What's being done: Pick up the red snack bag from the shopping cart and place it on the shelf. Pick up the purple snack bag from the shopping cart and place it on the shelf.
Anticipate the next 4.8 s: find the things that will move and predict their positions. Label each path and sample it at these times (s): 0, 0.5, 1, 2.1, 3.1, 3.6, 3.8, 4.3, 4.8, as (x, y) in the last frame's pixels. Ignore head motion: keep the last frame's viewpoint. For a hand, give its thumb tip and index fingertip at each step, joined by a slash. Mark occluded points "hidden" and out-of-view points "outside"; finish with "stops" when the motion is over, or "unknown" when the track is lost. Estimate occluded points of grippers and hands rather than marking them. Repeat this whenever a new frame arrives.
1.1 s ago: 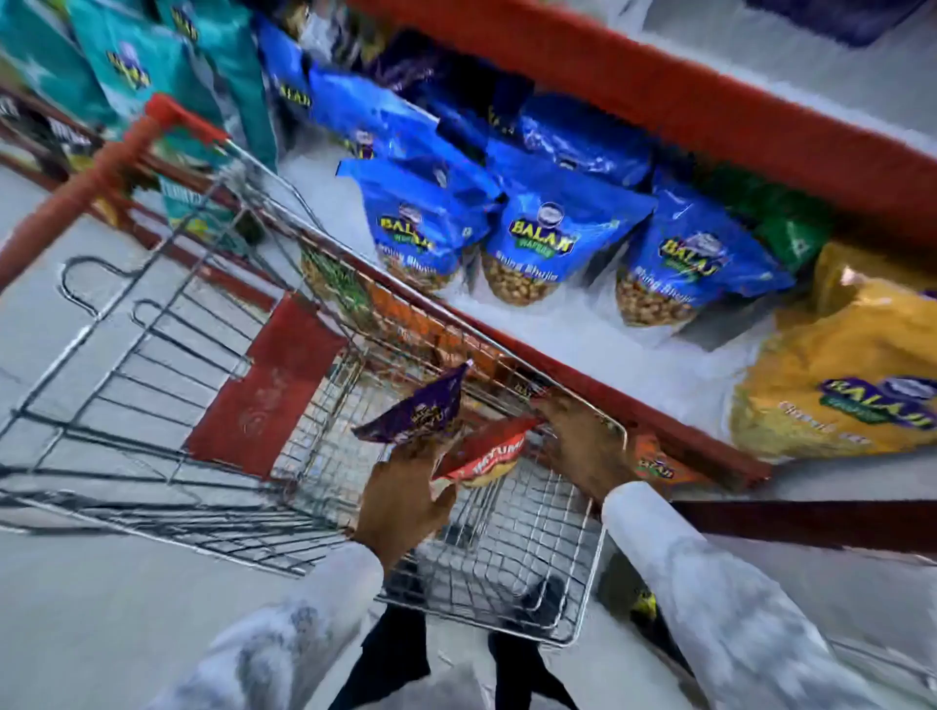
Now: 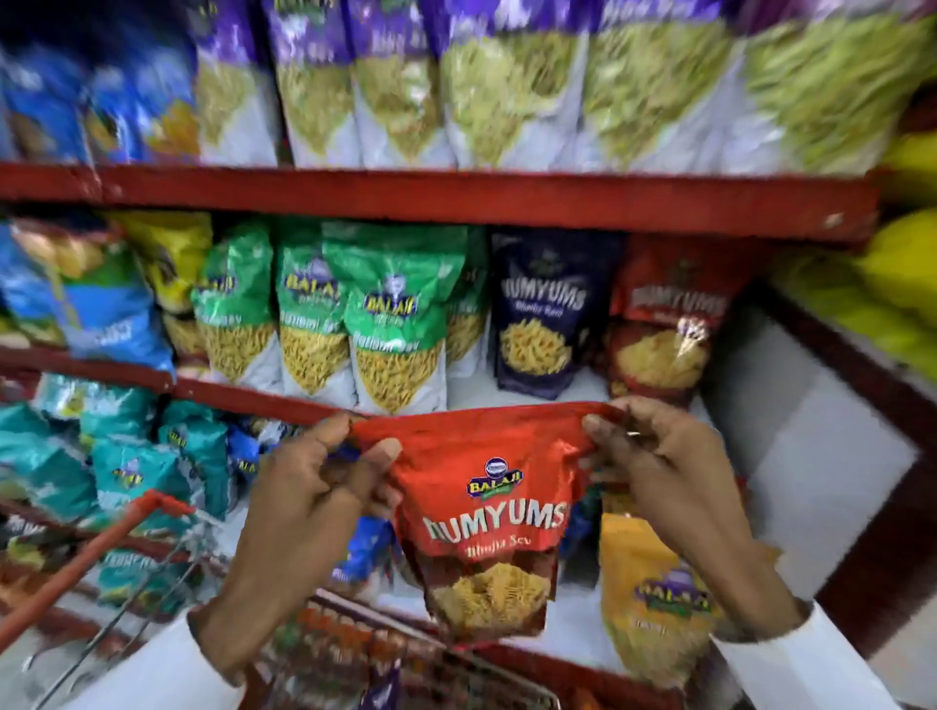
red Numyums snack bag: (483, 524) (655, 363) (665, 358) stops
purple Numyums snack bag: (382, 689) (382, 689) (382, 689) (382, 689) outside (358, 625) (413, 528) (498, 347) (516, 350)
left hand: (401, 445)/(393, 452) (566, 243)/(572, 249) (606, 282)/(614, 287) (421, 580)/(409, 518) outside (283, 582)/(275, 600) (315, 452)/(277, 472) (413, 275)/(404, 282) (456, 302)/(452, 294)
right hand: (586, 422)/(583, 430) (795, 236)/(783, 243) (771, 292)/(765, 288) (504, 576)/(508, 514) (402, 704)/(399, 702) (452, 538)/(456, 542) (500, 430)/(502, 432) (584, 278)/(584, 267) (586, 295)/(595, 273)

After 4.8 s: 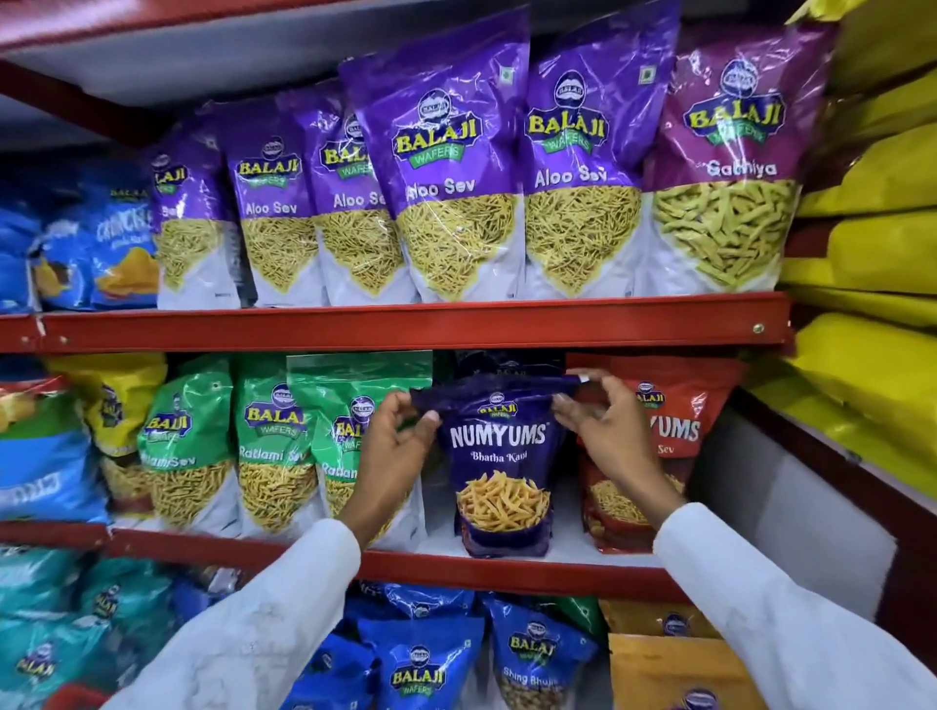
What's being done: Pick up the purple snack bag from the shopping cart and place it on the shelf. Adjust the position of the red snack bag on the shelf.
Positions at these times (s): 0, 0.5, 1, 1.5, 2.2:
left hand: (431, 416)/(427, 409) (494, 520)/(465, 489) (482, 519)/(454, 501) (636, 532)/(598, 497) (653, 546)/(606, 520)
right hand: (560, 398)/(565, 377) (541, 508)/(550, 486) (571, 529)/(571, 494) (688, 521)/(698, 493) (706, 537)/(700, 507)

